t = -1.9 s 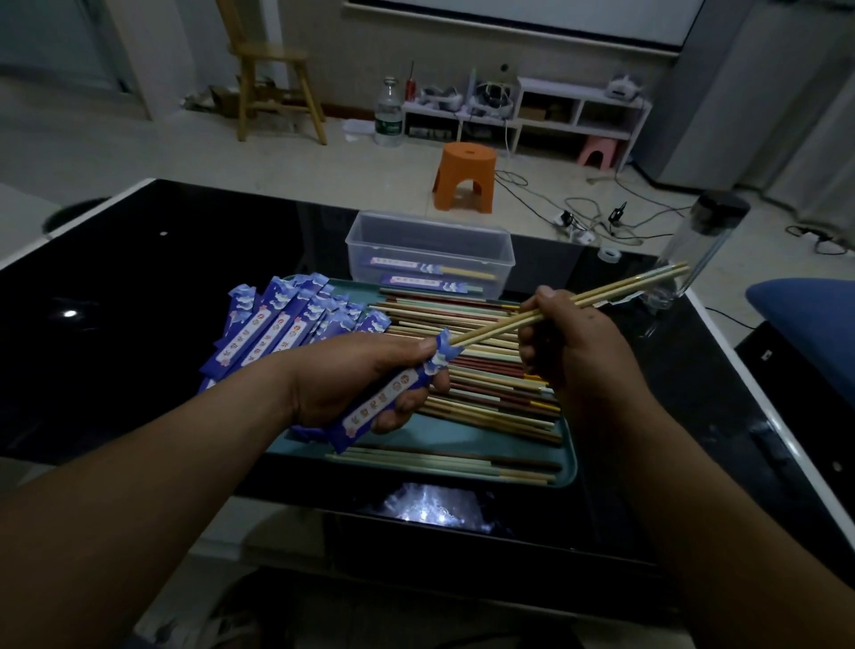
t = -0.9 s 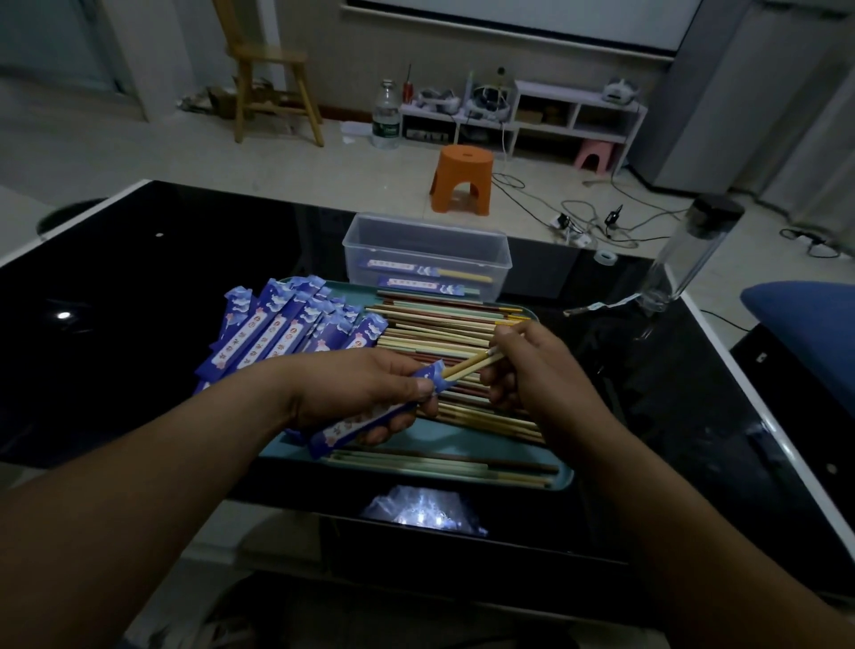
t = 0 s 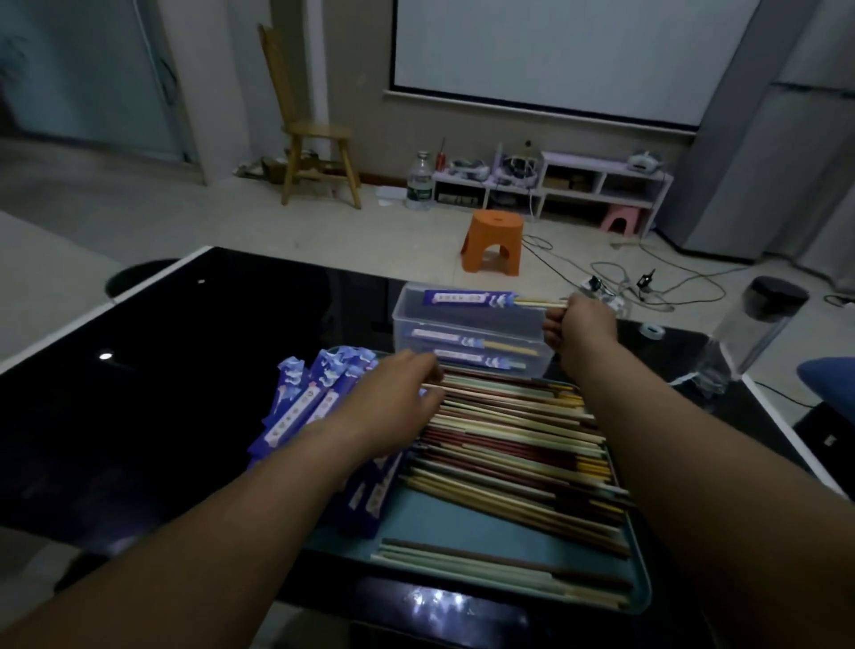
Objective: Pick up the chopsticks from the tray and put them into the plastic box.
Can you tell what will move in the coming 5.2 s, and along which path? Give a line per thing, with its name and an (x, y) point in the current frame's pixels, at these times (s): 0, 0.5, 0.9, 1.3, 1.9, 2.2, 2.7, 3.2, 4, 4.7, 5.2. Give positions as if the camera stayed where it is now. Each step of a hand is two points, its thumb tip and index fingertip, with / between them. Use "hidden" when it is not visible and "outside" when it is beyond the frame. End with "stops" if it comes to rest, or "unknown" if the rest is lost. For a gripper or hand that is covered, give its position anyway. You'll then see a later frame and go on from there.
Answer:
light wooden chopstick pair: (508, 301) (491, 345) stops
blue paper chopstick sleeve: (468, 298) (443, 338) stops
pale green chopstick pair: (468, 565) (468, 565) (468, 565) (486, 552) (485, 549) (491, 548) (492, 542) (493, 547) (520, 468) (537, 451) (573, 432)
blue paper chopstick sleeve: (383, 478) (383, 478) (383, 478) (383, 478) (383, 478) (383, 478) (383, 478) (383, 478) (383, 478) (415, 427) (464, 445)
left hand: (440, 387)/(438, 380) (414, 370)/(417, 367) (462, 529)/(462, 514) (462, 542)/(463, 520) (459, 546)/(468, 521) (467, 539)/(465, 525) (465, 533)/(460, 521) (459, 536)/(456, 530) (495, 470)/(482, 495) (414, 435)/(397, 426) (480, 432)/(468, 421)
right hand: (572, 305)/(559, 307) (561, 333)/(546, 344) (510, 533)/(510, 529) (507, 549)/(506, 527) (505, 537)/(504, 527) (511, 537)/(507, 527) (527, 538)/(522, 535) (518, 547)/(519, 537) (528, 437)/(506, 458) (557, 420)/(531, 438) (586, 407)/(561, 419)

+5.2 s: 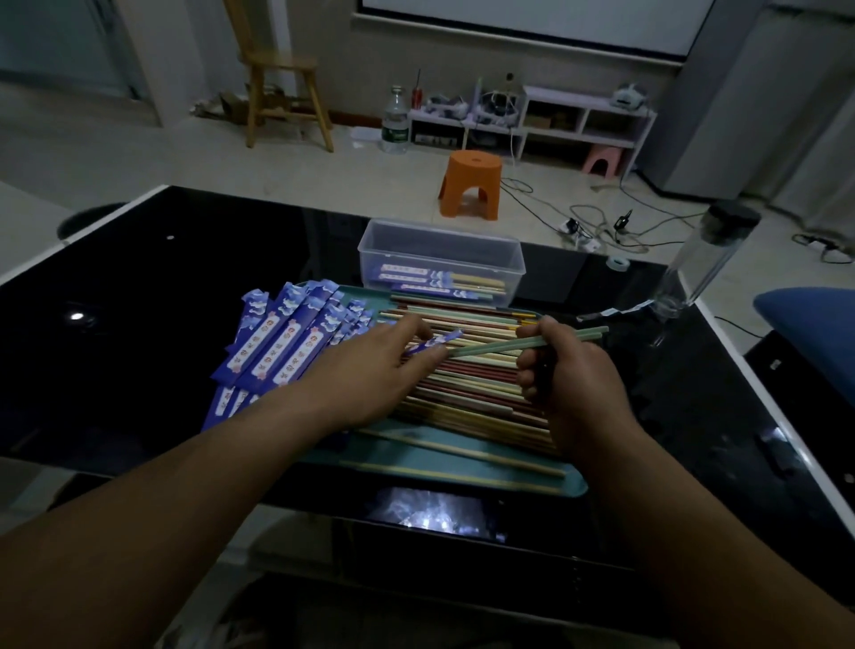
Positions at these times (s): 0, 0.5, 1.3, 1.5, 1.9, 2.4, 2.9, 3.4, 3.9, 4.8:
pale green chopstick pair: (525, 344) (552, 319) (502, 339) (484, 351) (482, 359) hidden hidden hidden hidden hidden
blue paper chopstick sleeve: (417, 351) (414, 347) (424, 354) (430, 358) (438, 365) (442, 364) (473, 271) (463, 254) (447, 276) (447, 276)
left hand: (439, 348)/(430, 341) (435, 356)/(426, 340) (446, 367)/(447, 341) (447, 373)/(450, 345) (453, 378)/(456, 350) (452, 376)/(455, 346) (389, 299)/(382, 274) (381, 310)/(376, 289) (428, 359)/(428, 341) (429, 471)/(439, 421)
right hand: (540, 322)/(516, 334) (589, 295)/(555, 307) (518, 324)/(524, 327) (494, 336)/(509, 337) (492, 336)/(474, 354) (481, 347)/(470, 363) (532, 279)/(520, 284) (507, 239)/(505, 236) (514, 324)/(506, 326) (491, 474)/(497, 442)

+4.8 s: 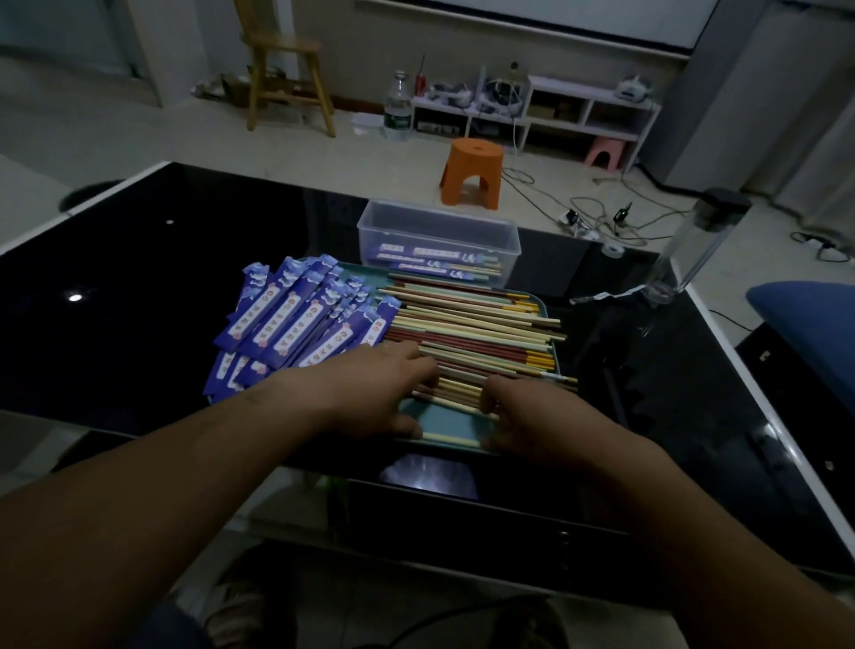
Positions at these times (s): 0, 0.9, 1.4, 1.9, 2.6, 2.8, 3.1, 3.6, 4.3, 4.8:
light wooden chopstick pair: (452, 422) (447, 422) (455, 325) (508, 333) (525, 329) (525, 329) (530, 325) (559, 300) (498, 323) (449, 344)
blue paper chopstick sleeve: (334, 341) (334, 341) (334, 341) (334, 341) (358, 324) (358, 317) (366, 285) (399, 329) (430, 344) (413, 347)
left hand: (421, 435)/(432, 390) (434, 412)/(428, 403) (438, 336)/(428, 349) (435, 333)/(430, 359) (350, 340)/(340, 318) (353, 329)/(342, 314) (362, 289)/(353, 295) (420, 345)/(396, 341) (451, 349)/(427, 358) (435, 352)/(412, 360)
right hand: (481, 441)/(487, 410) (463, 432)/(470, 425) (482, 322)/(487, 345) (493, 319)/(480, 333) (499, 313)/(488, 334) (500, 312)/(488, 332) (505, 308)/(491, 327) (538, 278)/(524, 299) (477, 300)/(469, 327) (520, 305)/(502, 314)

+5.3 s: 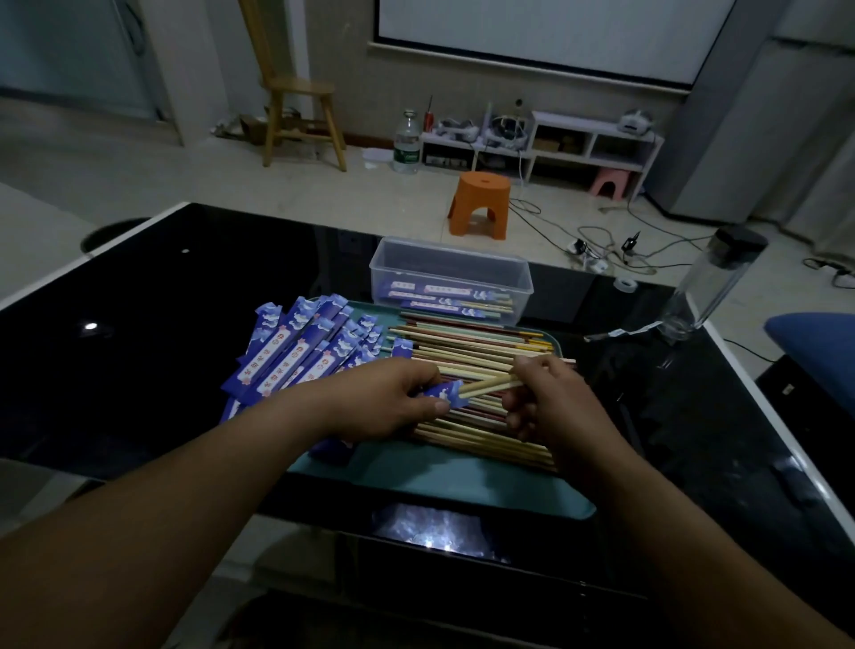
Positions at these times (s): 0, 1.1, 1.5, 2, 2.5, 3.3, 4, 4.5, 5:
light wooden chopstick pair: (457, 393) (498, 294) (450, 266) (469, 292) hidden hidden hidden hidden hidden
blue paper chopstick sleeve: (422, 399) (447, 284) (422, 273) (421, 284) hidden hidden hidden hidden hidden
dark brown chopstick pair: hidden (483, 448) (483, 448) (483, 448) (483, 448) (477, 457) (478, 459) (487, 466) (476, 445)
blue paper chopstick sleeve: (401, 349) (401, 349) (401, 349) (401, 349) (419, 370) (420, 414) (422, 442) (435, 451) (446, 431)
left hand: (448, 403)/(429, 408) (380, 273)/(382, 265) (367, 275)/(367, 268) (392, 336)/(382, 345) (408, 382)/(389, 377) (409, 411)/(409, 406) (418, 443)/(420, 428) (418, 462)/(418, 440) (418, 430)/(420, 435)
right hand: (517, 357)/(510, 374) (569, 299)/(560, 300) (506, 250)/(493, 259) (518, 316)/(512, 324) (502, 442)/(504, 435) (499, 437)/(504, 431) (507, 465)/(504, 455) (492, 467)/(493, 452) (484, 453)/(493, 454)

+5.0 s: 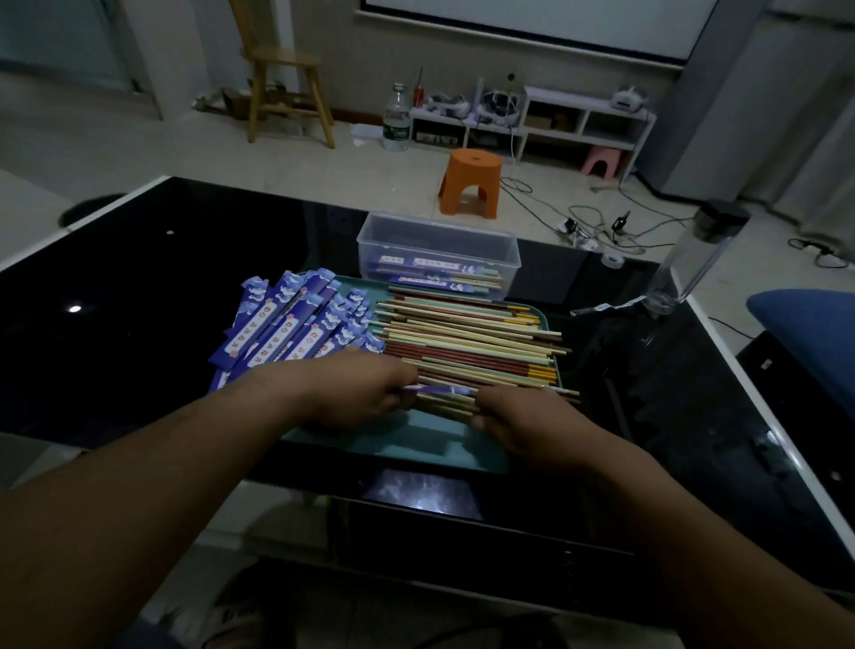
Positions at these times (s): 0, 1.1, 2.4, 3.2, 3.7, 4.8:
dark brown chopstick pair: (461, 411) (525, 333) (551, 324) (450, 369) (458, 344) (473, 225)
blue paper chopstick sleeve: (427, 389) (400, 370) (386, 398) (377, 404) (407, 355) (432, 224)
left hand: (405, 398)/(407, 403) (426, 336)/(435, 370) (437, 372)/(445, 395) (435, 379)/(435, 403) (422, 328)/(411, 355) (355, 246)/(351, 216)
right hand: (469, 421)/(478, 421) (518, 301)/(513, 325) (539, 288)/(529, 319) (522, 301)/(507, 311) (537, 307)/(524, 324) (539, 225)/(528, 227)

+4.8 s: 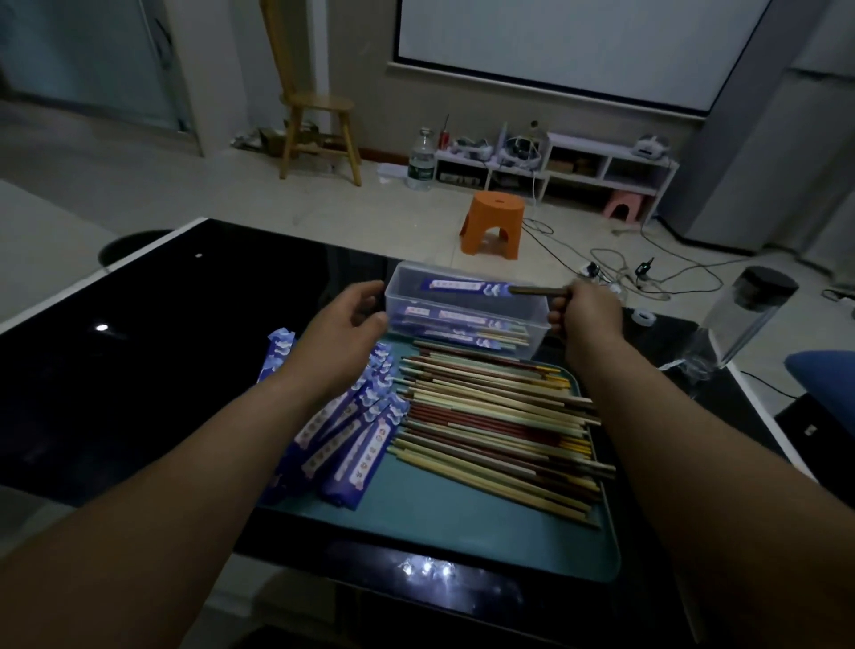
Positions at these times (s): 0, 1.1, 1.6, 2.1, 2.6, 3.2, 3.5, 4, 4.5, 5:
dark brown chopstick pair: (505, 289) (494, 320) stops
blue paper chopstick sleeve: (464, 286) (452, 324) stops
light wooden chopstick pair: (492, 487) (492, 487) (489, 515) (483, 520) (483, 533) (513, 461) (514, 467) (583, 422) (516, 431) (565, 461)
left hand: (386, 310)/(383, 278) (443, 469)/(446, 458) (437, 470)/(441, 463) (437, 473)/(435, 467) (439, 484)/(431, 478) (437, 441)/(430, 448) (446, 441)/(439, 470) (417, 383)/(425, 404) (486, 439)/(498, 465) (482, 441)/(487, 469)
right hand: (573, 290)/(562, 293) (523, 497)/(512, 490) (511, 492)/(512, 480) (512, 495)/(516, 493) (514, 513)/(523, 518) (521, 426)/(511, 432) (526, 423)/(509, 428) (572, 385)/(549, 379) (494, 456)/(501, 372) (559, 383)/(536, 415)

